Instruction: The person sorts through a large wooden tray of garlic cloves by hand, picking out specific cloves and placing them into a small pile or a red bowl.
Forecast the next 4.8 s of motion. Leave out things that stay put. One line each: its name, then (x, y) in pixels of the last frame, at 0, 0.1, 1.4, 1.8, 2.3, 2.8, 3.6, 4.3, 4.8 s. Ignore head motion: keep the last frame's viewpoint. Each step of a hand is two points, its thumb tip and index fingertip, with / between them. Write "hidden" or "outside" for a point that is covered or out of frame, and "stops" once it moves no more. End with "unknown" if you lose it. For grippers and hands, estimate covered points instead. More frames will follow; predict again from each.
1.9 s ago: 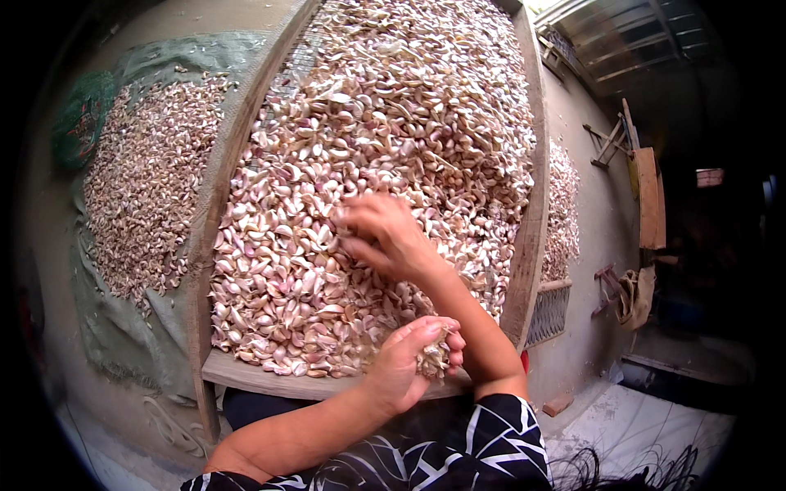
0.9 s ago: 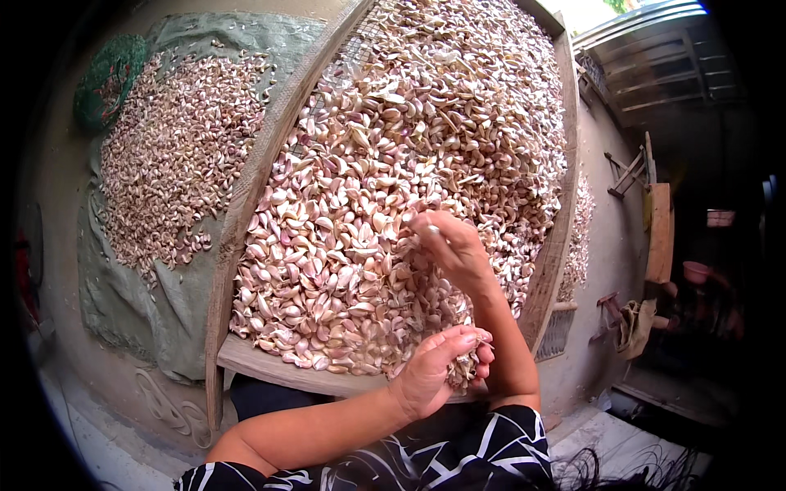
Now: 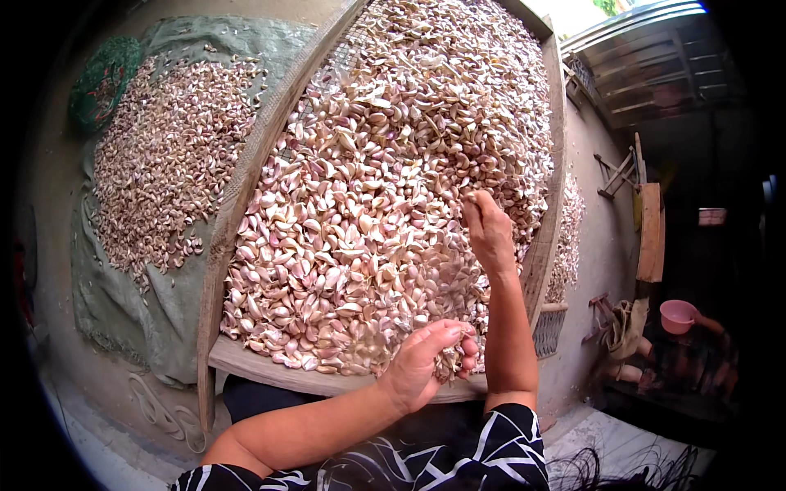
bunch of dry garlic stems and husks: (450, 360) (450, 359) (446, 354) (449, 357) (446, 355) (443, 349) (446, 351) (446, 353) (444, 338)
dry garlic stem: hidden hidden hidden hidden hidden hidden hidden (459, 178) (489, 353)
left hand: (454, 329)/(470, 332) (455, 327)/(470, 330) (450, 320)/(463, 324) (447, 322)/(463, 325) (447, 320)/(464, 324) (442, 314)/(460, 318) (449, 320)/(466, 323) (449, 320)/(467, 324) (430, 306)/(451, 305)
right hand: (472, 203)/(475, 207) (466, 199)/(470, 202) (458, 190)/(466, 174) (434, 138)/(441, 129) (467, 232)/(469, 229) (481, 260)/(485, 245) (455, 153)/(456, 146) (467, 177)/(472, 175) (490, 354)/(484, 343)

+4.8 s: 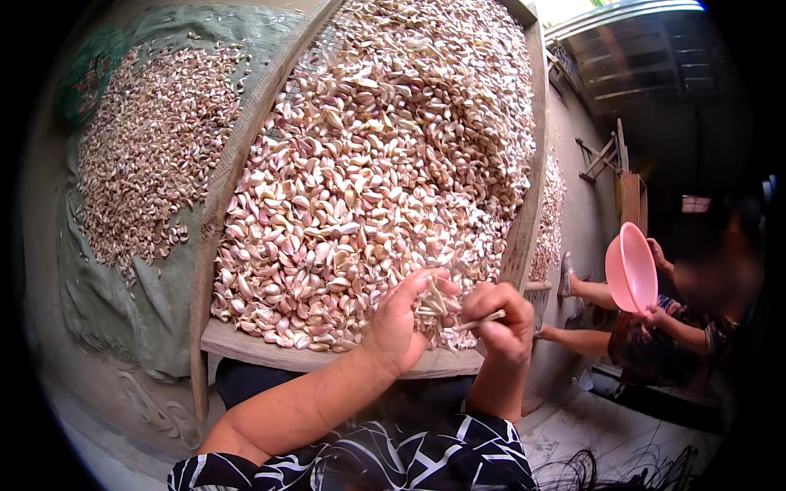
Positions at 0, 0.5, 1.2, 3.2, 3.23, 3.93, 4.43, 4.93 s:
bunch of dry garlic stems and husks: (436, 309) (457, 358) hidden hidden hidden hidden hidden hidden
dry garlic stem: (481, 320) (457, 364) hidden hidden hidden hidden hidden hidden
left hand: (421, 277)/(441, 276) (458, 326)/(473, 331) (535, 388)/(527, 381) (449, 307)/(464, 319) (449, 306)/(464, 319) (411, 277)/(432, 286) (401, 273)/(422, 275) (407, 276)/(424, 277)
right hand: (483, 322)/(476, 311) (531, 400)/(540, 387) (544, 470)/(546, 465) (403, 161)/(403, 160) (408, 168)/(406, 165) (432, 158)/(440, 145) (447, 230)/(442, 222) (426, 301)/(428, 280)

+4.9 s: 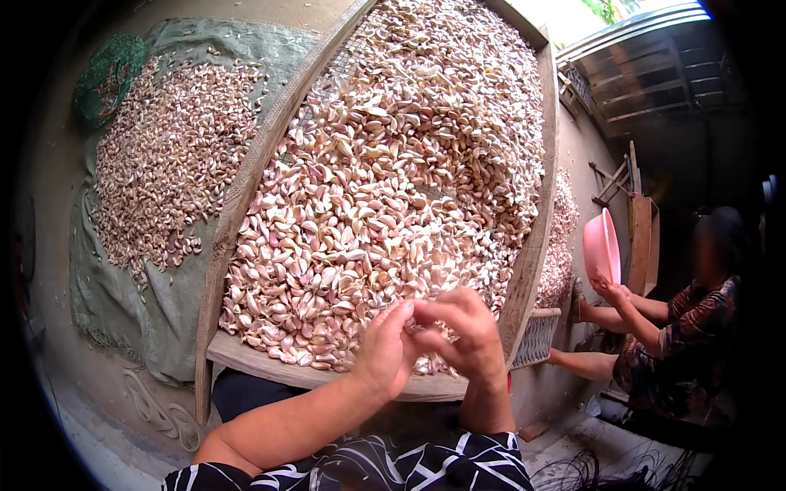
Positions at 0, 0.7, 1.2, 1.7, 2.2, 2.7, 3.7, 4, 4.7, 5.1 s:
small bunch of garlic skins and scraps: hidden hidden (420, 348) (418, 353) (420, 354) (424, 359) (423, 364) stops
left hand: (408, 303)/(424, 304) (419, 309)/(429, 322) (423, 312)/(436, 327) (423, 315)/(438, 331) (426, 318)/(440, 334) (431, 325)/(444, 338) (433, 330)/(443, 343) stops
right hand: (425, 327)/(427, 308) (333, 183)/(335, 176) (395, 175)/(406, 161) (415, 165)/(421, 150) (360, 280)/(354, 245) (391, 288)/(391, 266) (422, 240)/(421, 223) (495, 206)/(508, 199) (444, 228)/(452, 212) (422, 269)/(423, 258)

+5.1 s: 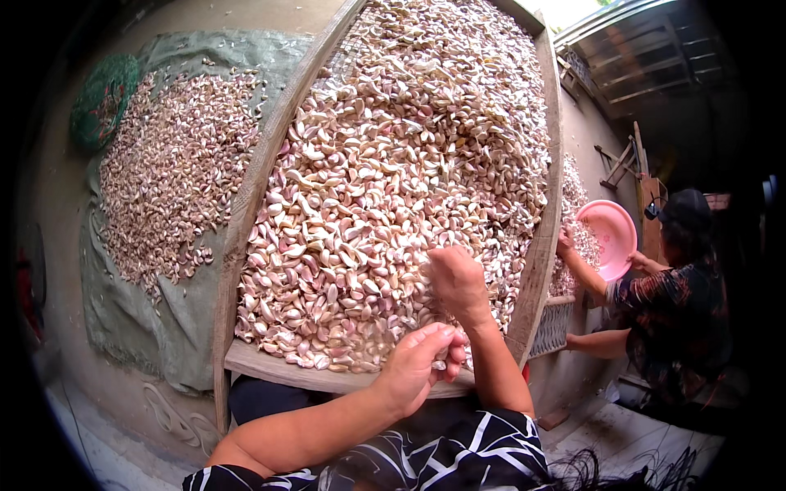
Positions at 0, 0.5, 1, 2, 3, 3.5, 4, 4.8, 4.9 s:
small bunch of garlic skins and scraps: (440, 362) (440, 363) (442, 363) (434, 349) hidden hidden hidden (425, 342) (425, 343)
left hand: (449, 330)/(459, 341) (449, 328)/(461, 341) (450, 329)/(463, 343) (436, 307)/(446, 321) (459, 326)/(452, 348) (446, 317)/(449, 323) (428, 306)/(430, 329) (431, 307)/(435, 324) (432, 307)/(436, 324)
right hand: (434, 265)/(433, 254) (404, 265)/(409, 251) (391, 243)/(394, 228) (445, 321)/(445, 300) (462, 339)/(458, 321) (448, 328)/(439, 306) (513, 233)/(528, 222) (482, 249)/(472, 249) (482, 257)/(472, 255)

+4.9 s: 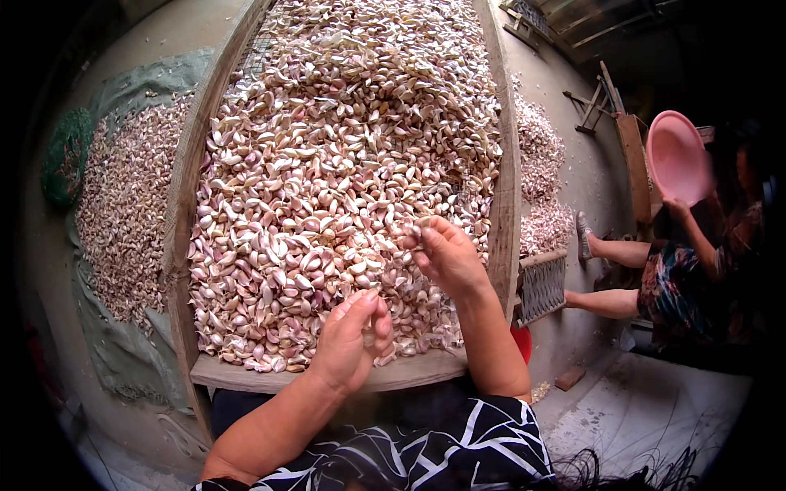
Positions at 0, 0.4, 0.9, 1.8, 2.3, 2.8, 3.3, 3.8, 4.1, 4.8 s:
small bunch of garlic skins and scraps: (368, 334) (372, 334) (376, 334) (392, 352) (394, 355) (396, 358) (390, 352) (390, 352) (389, 351) hidden
white garlic clove: (414, 231) (399, 305) hidden hidden hidden hidden hidden hidden hidden hidden
left hand: (369, 292)/(377, 311) (380, 301)/(390, 301) (377, 304)/(382, 310) (401, 330)/(413, 327) (422, 355)/(432, 350) (401, 333)/(410, 340) (394, 322)/(403, 332) stops
right hand: (426, 226)/(416, 227) (398, 308)/(395, 296) (433, 257)/(436, 241) (439, 264)/(435, 262) (418, 286)/(421, 279) (448, 257)/(444, 242) (475, 196)/(482, 198) (477, 237)/(477, 239) (484, 219)/(480, 213) (478, 205)/(478, 203)

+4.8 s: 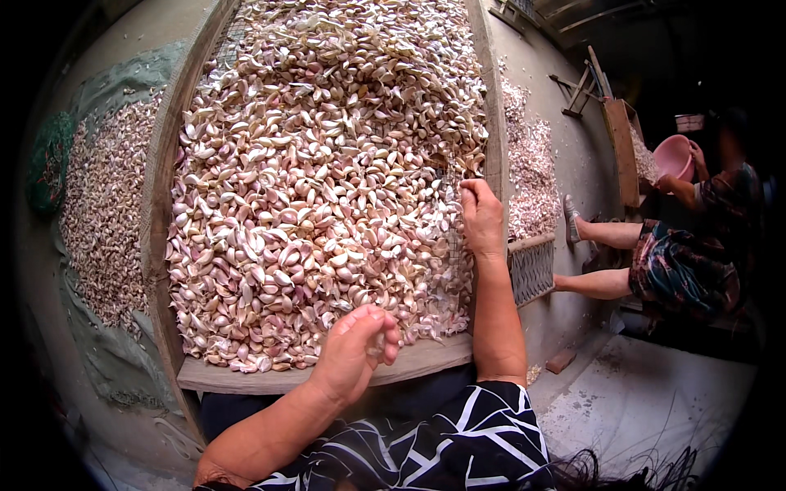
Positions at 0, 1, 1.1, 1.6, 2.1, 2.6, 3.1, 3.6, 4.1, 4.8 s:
small bunch of garlic skins and scraps: hidden (374, 343) (374, 344) (379, 333) (388, 327) (375, 329) (388, 341) (392, 359) (393, 361) (388, 349)
right hand: (465, 190)/(464, 188) (439, 225)/(446, 223) (444, 241)/(451, 242) (389, 342)/(390, 331) (461, 169)/(467, 147) (477, 200)/(479, 177) (399, 310)/(393, 291) (399, 318)/(405, 310) (449, 275)/(456, 254) (433, 281)/(437, 272)

